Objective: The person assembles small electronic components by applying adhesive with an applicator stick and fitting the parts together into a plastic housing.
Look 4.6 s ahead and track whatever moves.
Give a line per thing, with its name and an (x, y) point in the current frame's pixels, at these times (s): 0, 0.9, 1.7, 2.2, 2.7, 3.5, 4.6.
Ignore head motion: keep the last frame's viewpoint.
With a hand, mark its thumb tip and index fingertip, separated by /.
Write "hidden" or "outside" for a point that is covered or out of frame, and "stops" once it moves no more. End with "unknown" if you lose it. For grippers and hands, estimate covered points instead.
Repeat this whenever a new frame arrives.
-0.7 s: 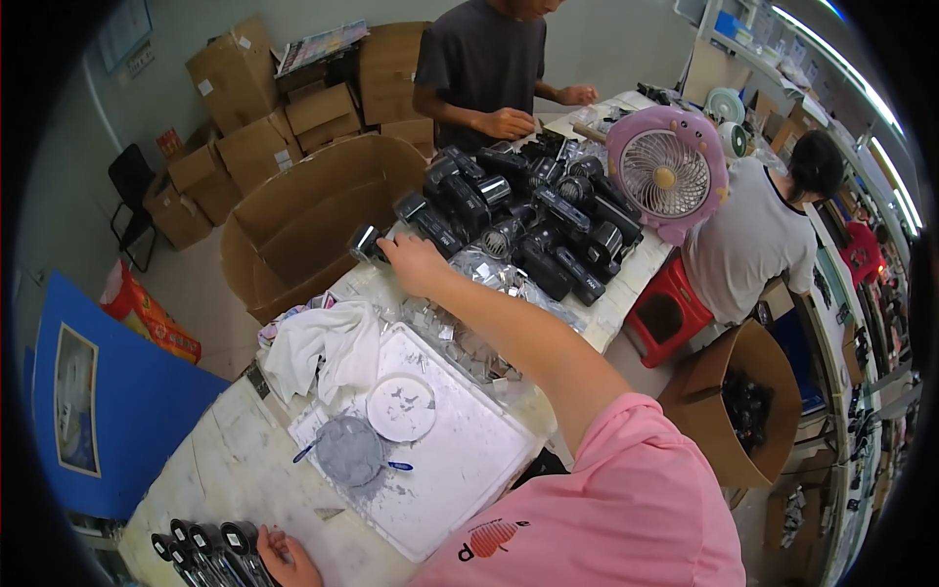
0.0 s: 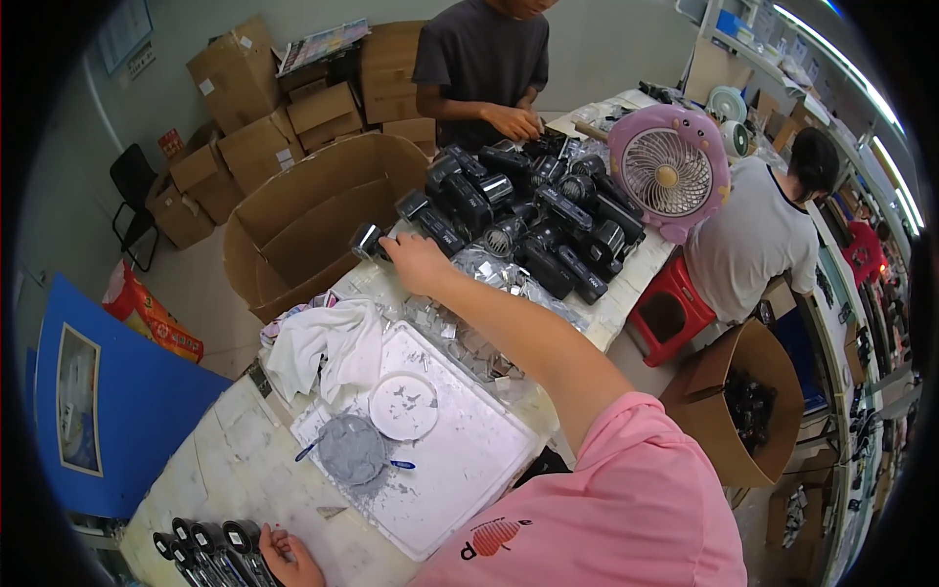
black handheld fan housing: (379, 251) (380, 248) (380, 250) (380, 251) (359, 248) (325, 563) (347, 551)
left hand: (288, 540)/(262, 524) (288, 539)/(264, 524) (288, 539)/(263, 523) (288, 540)/(263, 524) (291, 547)/(271, 532) (352, 575)/(293, 550) (355, 557)/(345, 554)

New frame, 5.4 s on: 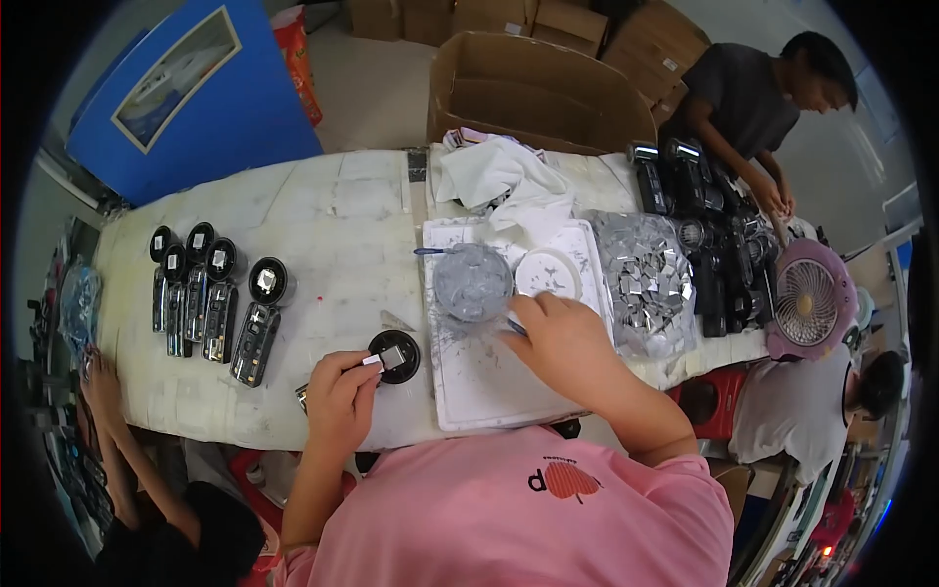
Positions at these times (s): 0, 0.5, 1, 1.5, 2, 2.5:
small square metal plate: (373, 361) (379, 350) (385, 353) (384, 350) (391, 345) (398, 340)
blue-handled applicator stick: (514, 324) (521, 328) (426, 361) (437, 356) (498, 329) (443, 354)
left hand: (372, 379)/(372, 367) (375, 363)/(374, 353) (383, 371)/(362, 361) (383, 367)/(356, 369) (398, 358)/(401, 343) (388, 379)/(365, 344)
right hand: (510, 341)/(516, 312) (536, 345)/(533, 332) (460, 380)/(445, 361) (474, 377)/(454, 362) (509, 347)/(504, 325) (465, 369)/(463, 360)

